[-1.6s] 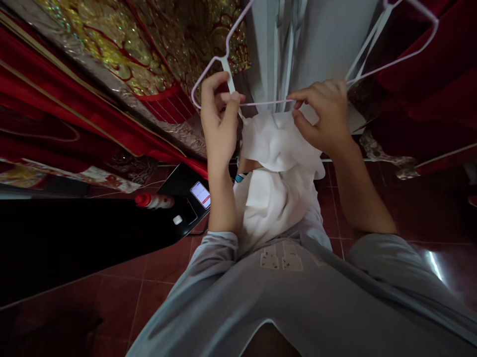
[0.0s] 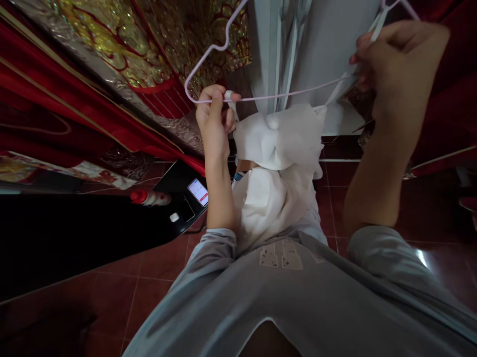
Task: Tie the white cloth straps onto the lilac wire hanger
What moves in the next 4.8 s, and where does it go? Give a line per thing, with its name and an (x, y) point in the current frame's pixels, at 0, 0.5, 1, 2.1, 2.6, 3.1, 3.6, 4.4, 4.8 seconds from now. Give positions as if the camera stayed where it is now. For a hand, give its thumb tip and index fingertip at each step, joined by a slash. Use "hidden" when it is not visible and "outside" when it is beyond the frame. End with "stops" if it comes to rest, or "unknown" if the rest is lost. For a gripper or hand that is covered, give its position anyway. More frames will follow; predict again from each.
lilac wire hanger: (300, 92) (298, 93) (302, 92) (312, 92) (310, 94) (306, 88) (304, 93) stops
left hand: (215, 85)/(222, 94) (209, 86)/(214, 86) (210, 89)/(222, 94) (224, 89)/(190, 49) (223, 84)/(227, 77) (194, 87)/(216, 106) (181, 79)/(204, 102) (185, 79)/(205, 100) (210, 96)/(226, 96)

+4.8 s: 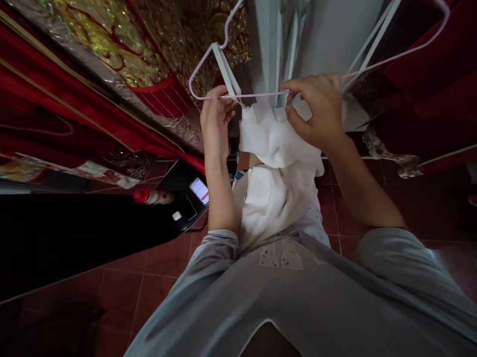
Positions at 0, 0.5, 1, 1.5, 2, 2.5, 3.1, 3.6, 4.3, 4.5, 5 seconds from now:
lilac wire hanger: (302, 90) (304, 89) (302, 91) (296, 89) (296, 91) (292, 91) (299, 91) (304, 90) (305, 92) (301, 92) (296, 94)
left hand: (208, 95)/(223, 94) (201, 86)/(221, 99) (174, 90)/(187, 77) (180, 96)/(217, 103) (178, 92)/(214, 102) (176, 89)/(211, 102) (177, 87)/(210, 101) (186, 86)/(217, 104) (196, 104)/(199, 102) (211, 91)/(215, 74) (211, 83)/(201, 68)
right hand: (286, 113)/(276, 95) (290, 104)/(279, 98) (288, 109)/(278, 97) (315, 96)/(308, 77) (356, 64)/(348, 61) outside (448, 31)/outside (330, 78)/(318, 68) (309, 88)/(319, 59) (309, 90)/(322, 54) (299, 103)/(315, 59)

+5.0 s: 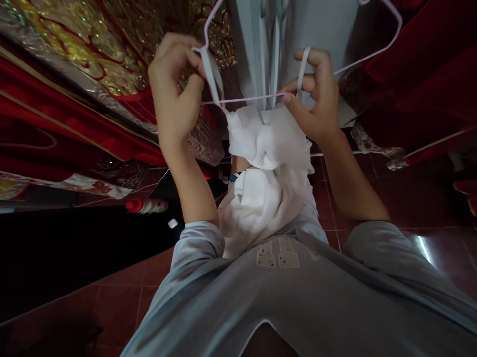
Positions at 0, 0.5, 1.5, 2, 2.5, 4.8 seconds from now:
left hand: (197, 86)/(184, 72) (188, 89)/(183, 87) (183, 89)/(187, 89) (189, 89)/(194, 93) (218, 104)/(229, 110) (196, 89)/(215, 101)
right hand: (286, 102)/(297, 59) (286, 101)/(295, 61) outside/(373, 3) outside/(353, 15) (285, 100)/(275, 99) unknown

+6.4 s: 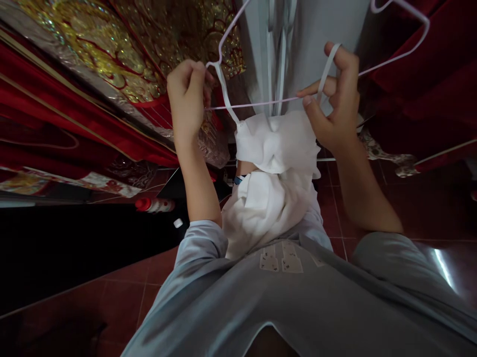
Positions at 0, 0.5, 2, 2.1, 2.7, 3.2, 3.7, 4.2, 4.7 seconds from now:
lilac wire hanger: (298, 97) (293, 94) (293, 95) (292, 95) (292, 97) (285, 100) (286, 100) (286, 99) (286, 95)
left hand: (193, 69)/(197, 79) (172, 91)/(198, 102) (185, 97)/(199, 101) (185, 97)/(200, 102) (231, 116)/(238, 115) (155, 60)/(187, 39) (206, 106)/(206, 98) (217, 109)/(215, 106) (218, 101)/(227, 105)
right hand: (310, 110)/(333, 48) (374, 75)/(384, 31) outside outside (273, 120)/(266, 106) (272, 126)/(265, 108) (279, 125)/(268, 106) (280, 128)/(267, 105) (385, 72)/(383, 50)

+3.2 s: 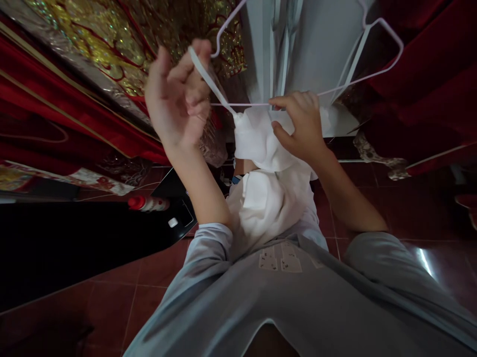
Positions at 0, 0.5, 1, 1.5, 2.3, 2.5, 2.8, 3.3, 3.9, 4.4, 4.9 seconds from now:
lilac wire hanger: (287, 101) (289, 101) (288, 100) (289, 96) (288, 99) (289, 99) (295, 97) (293, 104) (291, 106) (297, 105) (297, 104)
left hand: (156, 53)/(192, 33) (207, 103)/(208, 95) (219, 107)/(217, 104) (220, 98)/(229, 104) (217, 101)/(226, 110) (217, 100)/(226, 108) (222, 102)/(234, 110) (219, 111)/(235, 106) (193, 96)/(178, 77) (220, 62)/(220, 68) (216, 107)/(224, 111)
right hand: (273, 127)/(267, 108) (280, 125)/(271, 106) (281, 128)/(269, 105) (385, 78)/(384, 57) (435, 7)/outside (452, 57)/(452, 17) (329, 84)/(323, 71) (280, 120)/(293, 79) (278, 123)/(290, 81) (279, 123)/(291, 83) (276, 124)/(284, 88)

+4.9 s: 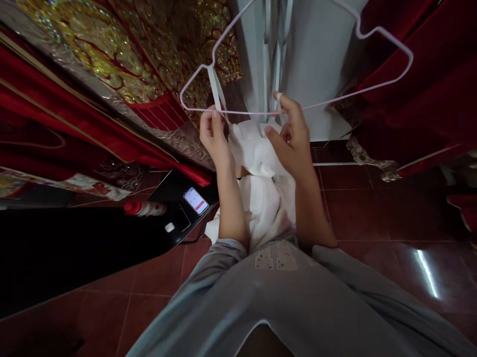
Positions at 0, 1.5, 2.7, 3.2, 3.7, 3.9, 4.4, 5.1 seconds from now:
lilac wire hanger: (289, 110) (282, 106) (281, 109) (267, 112) (267, 114) (265, 114) (269, 115) (281, 108)
white cloth garment with straps: (264, 180) (272, 175) (267, 176) (265, 182) (271, 178) stops
left hand: (213, 113)/(221, 116) (214, 111)/(222, 113) (136, 40)/(172, 35) (222, 103)/(239, 109) (207, 97)/(228, 112) (208, 102)/(227, 112) (209, 95)/(228, 110) (226, 99)/(241, 112)
right hand: (270, 129)/(276, 96) outside/(383, 3) (263, 133)/(261, 112) (259, 136)/(259, 108) (317, 117)/(336, 85) (321, 104)/(324, 85) (366, 65)/(362, 19) (298, 114)/(300, 85)

